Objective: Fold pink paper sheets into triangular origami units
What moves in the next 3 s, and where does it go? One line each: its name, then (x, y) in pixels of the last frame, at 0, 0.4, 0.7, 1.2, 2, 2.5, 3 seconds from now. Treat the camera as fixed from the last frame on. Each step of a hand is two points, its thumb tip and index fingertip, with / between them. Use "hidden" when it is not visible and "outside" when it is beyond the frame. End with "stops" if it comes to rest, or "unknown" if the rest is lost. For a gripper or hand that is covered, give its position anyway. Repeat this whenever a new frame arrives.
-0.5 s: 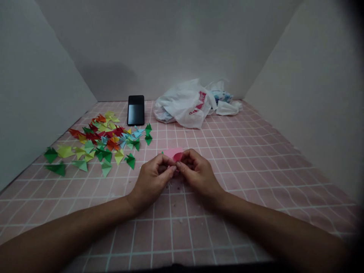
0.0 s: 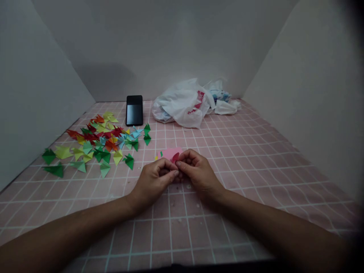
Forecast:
small folded pink paper: (176, 159) (174, 161) (173, 164) (172, 166) (171, 168) stops
left hand: (179, 173)/(176, 172) (171, 157)/(169, 156) (174, 160)/(171, 161) (175, 164)/(170, 164) (173, 162)/(170, 166) stops
right hand: (174, 162)/(179, 162) (175, 161)/(181, 162) (173, 166)/(178, 164) (172, 163)/(179, 166) (170, 166)/(177, 169) stops

